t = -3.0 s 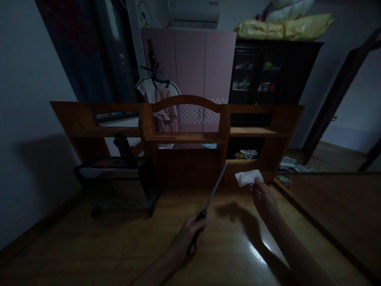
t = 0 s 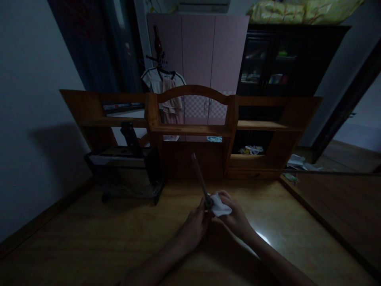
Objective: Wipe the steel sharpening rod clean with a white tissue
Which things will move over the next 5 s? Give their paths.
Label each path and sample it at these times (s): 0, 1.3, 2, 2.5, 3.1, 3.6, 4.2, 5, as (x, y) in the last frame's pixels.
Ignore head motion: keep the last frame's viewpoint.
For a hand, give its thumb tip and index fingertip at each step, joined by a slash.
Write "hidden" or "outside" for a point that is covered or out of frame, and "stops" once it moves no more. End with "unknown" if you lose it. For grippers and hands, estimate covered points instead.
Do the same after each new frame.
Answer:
steel sharpening rod with black handle: (204, 189) (189, 204) (188, 205) (191, 202) stops
white tissue: (219, 207) (233, 184) (213, 197) (221, 192) (213, 200) (210, 204) (221, 202) (233, 196)
left hand: (213, 212)/(213, 197) (197, 194)/(194, 208) (197, 196)/(193, 209) stops
right hand: (216, 211)/(214, 209) (239, 191)/(239, 179) (221, 201)/(217, 190) (233, 190)/(228, 185) (222, 205)/(220, 204) (219, 209)/(212, 197) (226, 202)/(221, 198) (232, 190)/(227, 190)

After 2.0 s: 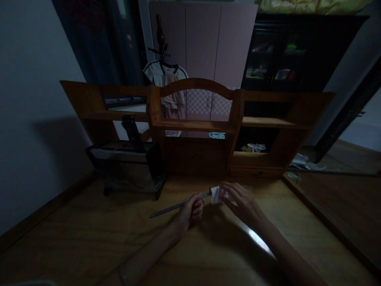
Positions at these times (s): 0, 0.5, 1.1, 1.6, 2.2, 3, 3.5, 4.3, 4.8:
white tissue: (217, 195) (226, 190) (217, 197) (214, 201) (225, 200) (238, 194) (237, 177) (226, 182) (245, 179)
right hand: (226, 199)/(222, 188) (238, 188)/(234, 183) (226, 203)/(225, 202) (223, 207)/(216, 195) (231, 200)/(225, 196) (237, 188)/(231, 187) (245, 186)/(239, 177) (238, 192)/(227, 182) (254, 180)/(249, 177)

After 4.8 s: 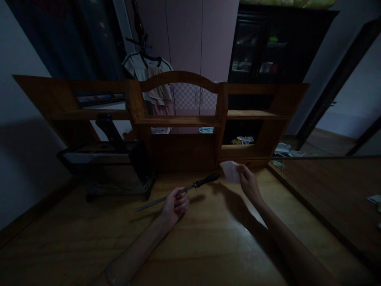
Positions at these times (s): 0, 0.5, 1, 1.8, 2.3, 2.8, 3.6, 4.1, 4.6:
white tissue: (230, 171) (205, 184) (201, 201) (206, 216) (209, 209) (203, 202) (205, 198) (206, 188) (229, 175)
right hand: (238, 171)/(234, 169) (220, 191)/(208, 183) (210, 196)/(206, 179) (219, 230)/(210, 211) (215, 199)/(214, 200) (209, 216)/(202, 203) (213, 206)/(203, 199) (220, 196)/(202, 184) (239, 180)/(231, 167)

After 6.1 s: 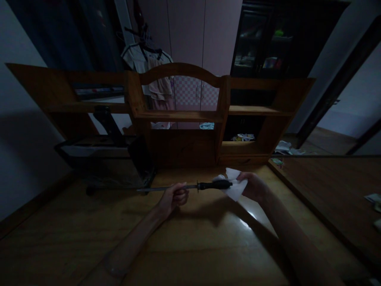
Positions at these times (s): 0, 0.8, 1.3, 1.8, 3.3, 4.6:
steel sharpening rod with black handle: (183, 188) (190, 192) (186, 196) (192, 199) (183, 186) (180, 186)
white tissue: (234, 185) (232, 184) (216, 168) (224, 161) (218, 165) (223, 163)
left hand: (185, 183)/(176, 193) (191, 189)/(182, 198) (192, 188)/(190, 196) (197, 195)/(195, 201) (188, 181)/(183, 194) (184, 183)/(178, 193)
right hand: (238, 179)/(230, 175) (239, 180)/(236, 182) (227, 180)/(219, 169) (231, 174)/(224, 162) (227, 180)/(219, 167) (229, 178)/(222, 165)

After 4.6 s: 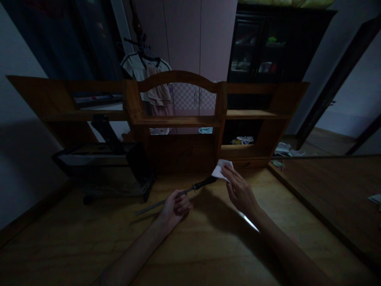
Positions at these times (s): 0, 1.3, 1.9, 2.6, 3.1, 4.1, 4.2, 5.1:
white tissue: (222, 169) (214, 176) (201, 187) (198, 190) (222, 174) (204, 185) (198, 190) (200, 189)
right hand: (229, 184)/(221, 171) (223, 187)/(216, 175) (213, 201)/(204, 186) (210, 205)/(199, 190) (226, 183)/(221, 173) (215, 198)/(205, 183) (211, 204)/(200, 189) (211, 203)/(201, 189)

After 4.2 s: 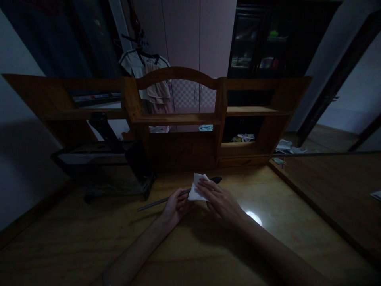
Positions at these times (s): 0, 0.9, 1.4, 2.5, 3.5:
white tissue: (198, 188) (200, 187) (223, 171) (222, 172) (217, 192)
right hand: (211, 201)/(200, 187) (211, 201)/(201, 186) (228, 180)/(222, 171) (228, 180)/(223, 172) (226, 182)/(217, 183)

